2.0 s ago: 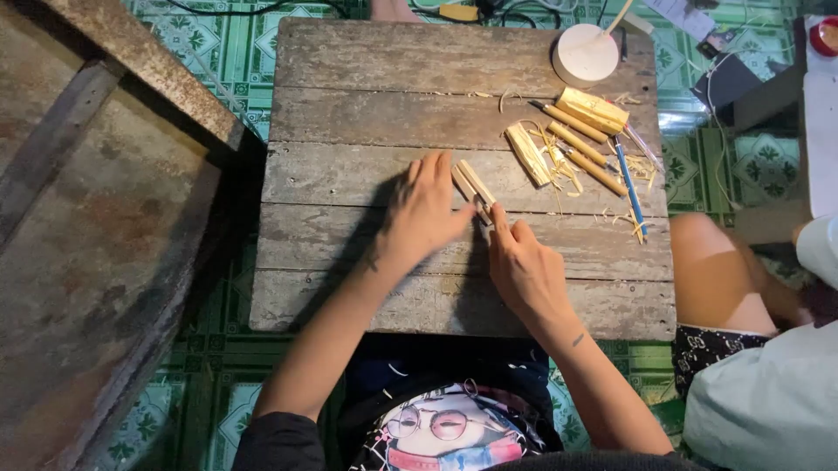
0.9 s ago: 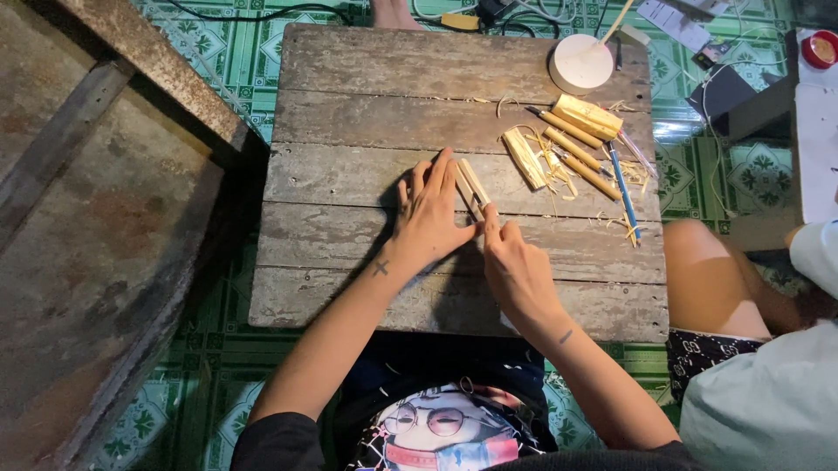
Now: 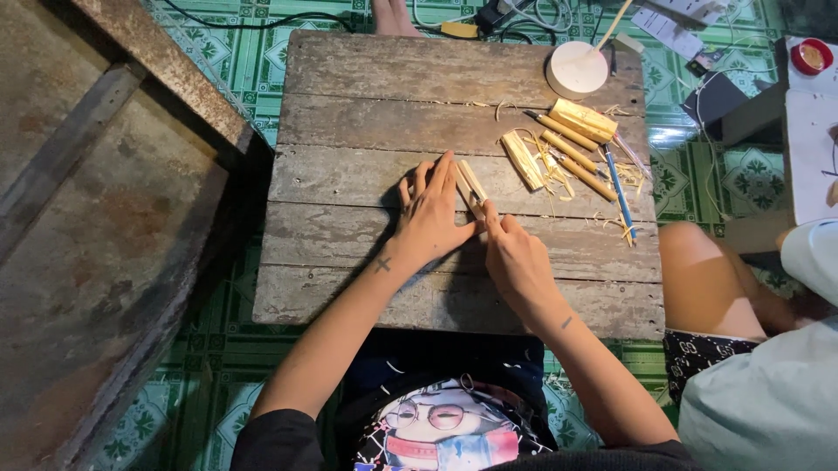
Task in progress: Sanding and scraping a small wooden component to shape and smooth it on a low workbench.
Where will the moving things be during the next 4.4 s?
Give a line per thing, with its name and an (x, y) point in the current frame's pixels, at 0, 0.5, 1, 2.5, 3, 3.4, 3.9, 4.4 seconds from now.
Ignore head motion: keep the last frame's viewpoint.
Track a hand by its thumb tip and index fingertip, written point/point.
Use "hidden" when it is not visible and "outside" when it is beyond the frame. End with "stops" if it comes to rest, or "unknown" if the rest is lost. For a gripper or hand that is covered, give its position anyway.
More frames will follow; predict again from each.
left hand: (486, 221)/(451, 165) (485, 220)/(451, 165) (480, 218)/(452, 164) (467, 213)/(455, 161) (478, 216)/(454, 160) (469, 215)/(455, 159) (472, 212)/(453, 157) (483, 211)/(459, 160)
right hand: (492, 237)/(488, 199) (493, 237)/(486, 197) (492, 234)/(486, 196) (490, 226)/(482, 188) (485, 216)/(482, 186) (490, 222)/(485, 182) (495, 224)/(486, 184) (492, 218)/(484, 180)

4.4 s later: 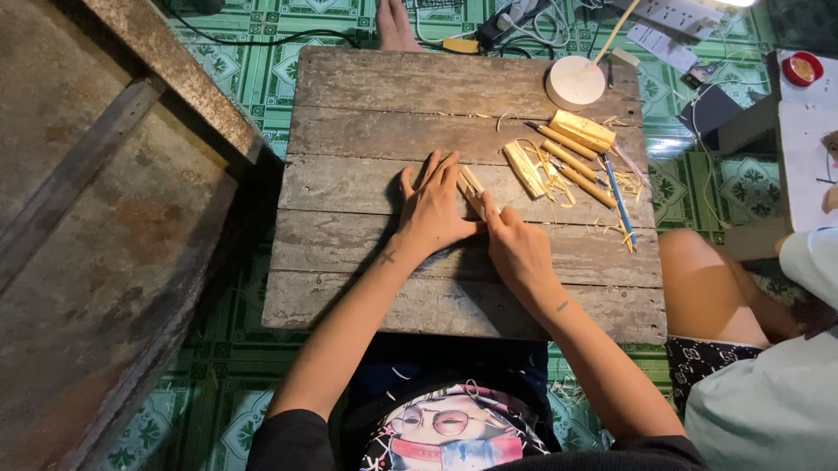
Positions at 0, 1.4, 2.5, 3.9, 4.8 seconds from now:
small pale wooden block: (473, 191) (473, 189) (437, 130) stops
wooden-handled carving chisel: (484, 207) (484, 202) (454, 147) stops
left hand: (483, 219)/(460, 171) (475, 220)/(459, 170) (422, 112)/(446, 126) (427, 114)/(450, 124) (433, 115)/(452, 128)
right hand: (492, 226)/(483, 189) (489, 217)/(482, 188) (464, 167)/(453, 132) (458, 166)/(456, 131) (466, 172)/(460, 131)

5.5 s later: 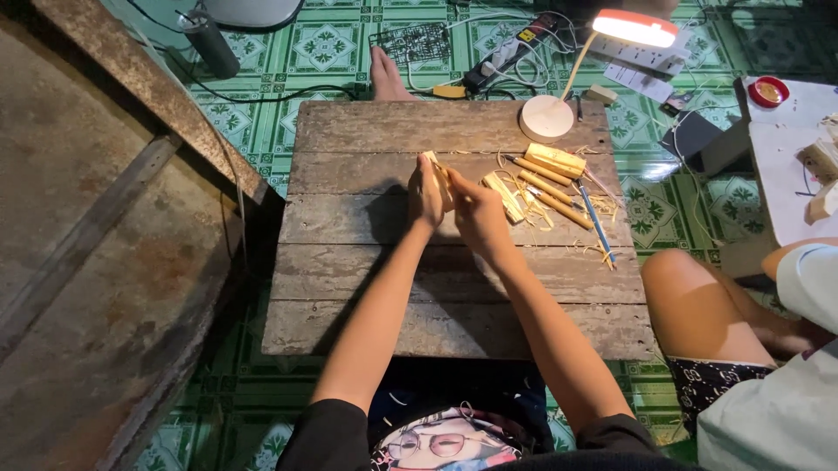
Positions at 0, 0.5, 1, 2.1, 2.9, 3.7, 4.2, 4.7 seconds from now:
small pale wooden block: (437, 181) (434, 177) (437, 175) (443, 192) (449, 202) stops
wooden-handled carving chisel: (449, 179) (444, 179) (446, 177) (499, 161) (511, 162) (341, 288) (479, 176) (501, 167)
left hand: (428, 153)/(444, 159) (424, 154)/(446, 163) (427, 150)/(449, 160) (442, 154)/(460, 189) (459, 163)/(463, 200) (450, 163)/(463, 201) (453, 163)/(462, 195) (460, 164)/(468, 199)
right hand: (456, 193)/(443, 169) (450, 197)/(445, 165) (451, 189)/(444, 163) (483, 165)/(487, 168) (473, 171)/(497, 183) (330, 292)/(341, 279) (460, 186)/(479, 199) (479, 169)/(483, 177)

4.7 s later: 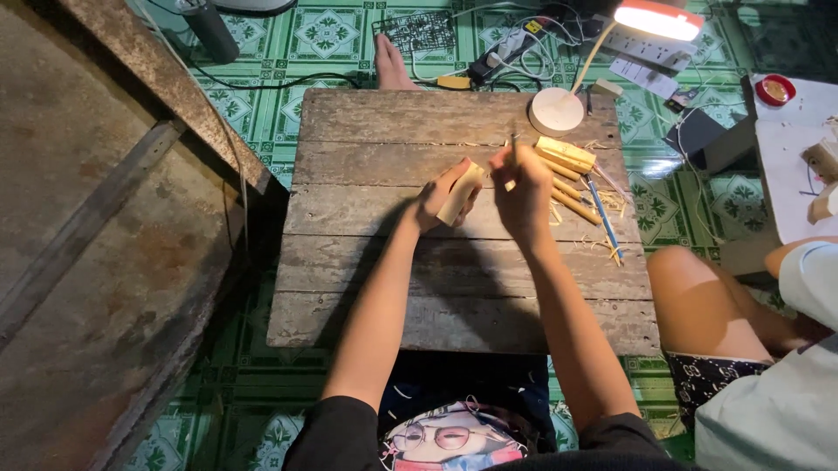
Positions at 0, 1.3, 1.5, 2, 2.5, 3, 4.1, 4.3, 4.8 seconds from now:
small pale wooden block: (460, 194) (451, 192) (451, 188) (453, 189) (453, 192) (454, 188) (445, 177) stops
wooden-handled carving chisel: (512, 160) hidden hidden hidden hidden hidden (480, 173) (466, 175) (460, 176)
left hand: (469, 155)/(475, 191) (449, 150)/(478, 179) (449, 149)/(478, 178) (450, 149)/(479, 178) (451, 149)/(480, 179) (453, 151)/(479, 180) (428, 143)/(457, 160) (427, 141)/(452, 165) (439, 147)/(450, 157)

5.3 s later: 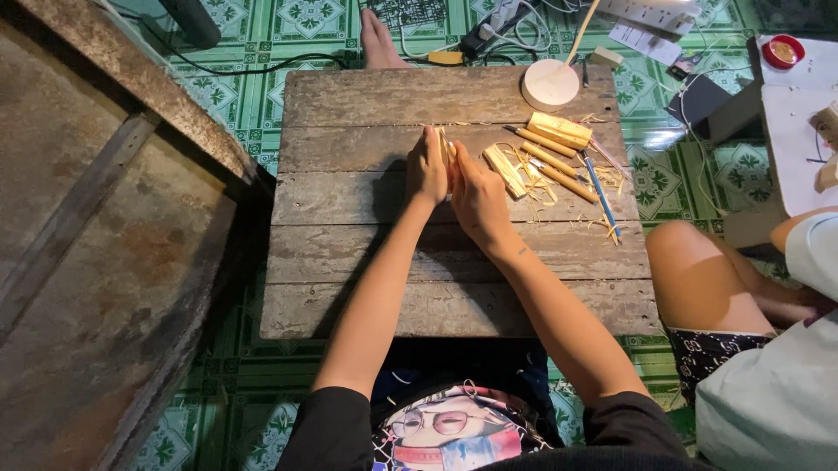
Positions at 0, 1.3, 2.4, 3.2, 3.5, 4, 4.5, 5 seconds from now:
small pale wooden block: (444, 158) (449, 157) (456, 171) (444, 158) (445, 156) (450, 143) (459, 134) (451, 150)
wooden-handled carving chisel: (453, 156) (460, 151) (490, 156) (496, 159) stops
left hand: (431, 125)/(438, 129) (437, 124)/(456, 163) (453, 127)/(470, 166) (426, 116)/(457, 133) (434, 119)/(455, 131) (427, 118)/(448, 109) (442, 148)/(446, 110) (414, 118)/(435, 120)
right hand: (455, 167)/(454, 140) (465, 164)/(458, 141) (456, 162)/(476, 156) (476, 155)/(470, 150) (463, 160)/(460, 153) (457, 168)/(466, 146) (468, 157)/(478, 135) (466, 164)/(469, 137)

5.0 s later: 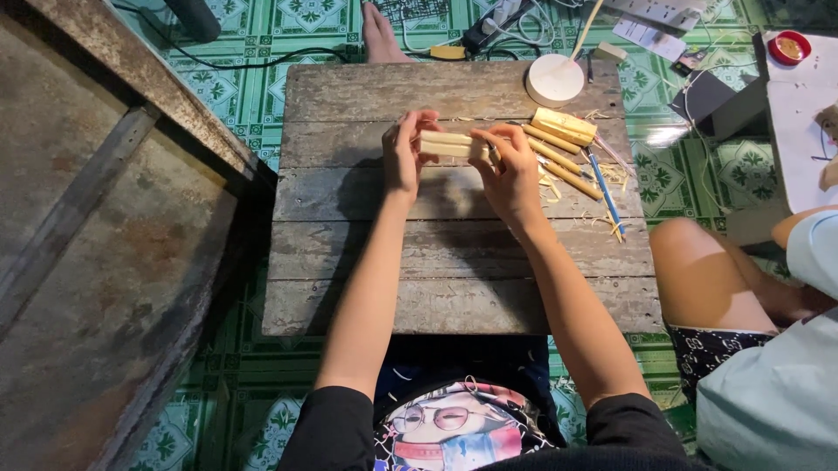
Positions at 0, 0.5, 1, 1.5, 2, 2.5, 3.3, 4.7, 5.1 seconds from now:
small pale wooden block: (450, 145) (456, 160) (457, 147) (456, 164) (458, 179) (463, 181) stops
wooden-handled carving chisel: (495, 157) (495, 161) (508, 152) (500, 135) (488, 161) (480, 201) (471, 208) (467, 202) (468, 200)
left hand: (413, 112)/(435, 114) (458, 146)/(462, 132) (461, 144)/(460, 131) (459, 153)/(463, 126) (451, 168)/(458, 148) (463, 204)/(461, 141) (470, 218)/(452, 152) (465, 218)/(453, 156) (461, 217)/(454, 157)
right hand: (466, 159)/(469, 132) (476, 164)/(471, 136) (487, 152)/(489, 128) (500, 147)/(498, 114) (490, 169)/(485, 161) (487, 223)/(483, 199) (477, 230)/(473, 200) (473, 231)/(478, 196) (472, 231)/(479, 195)

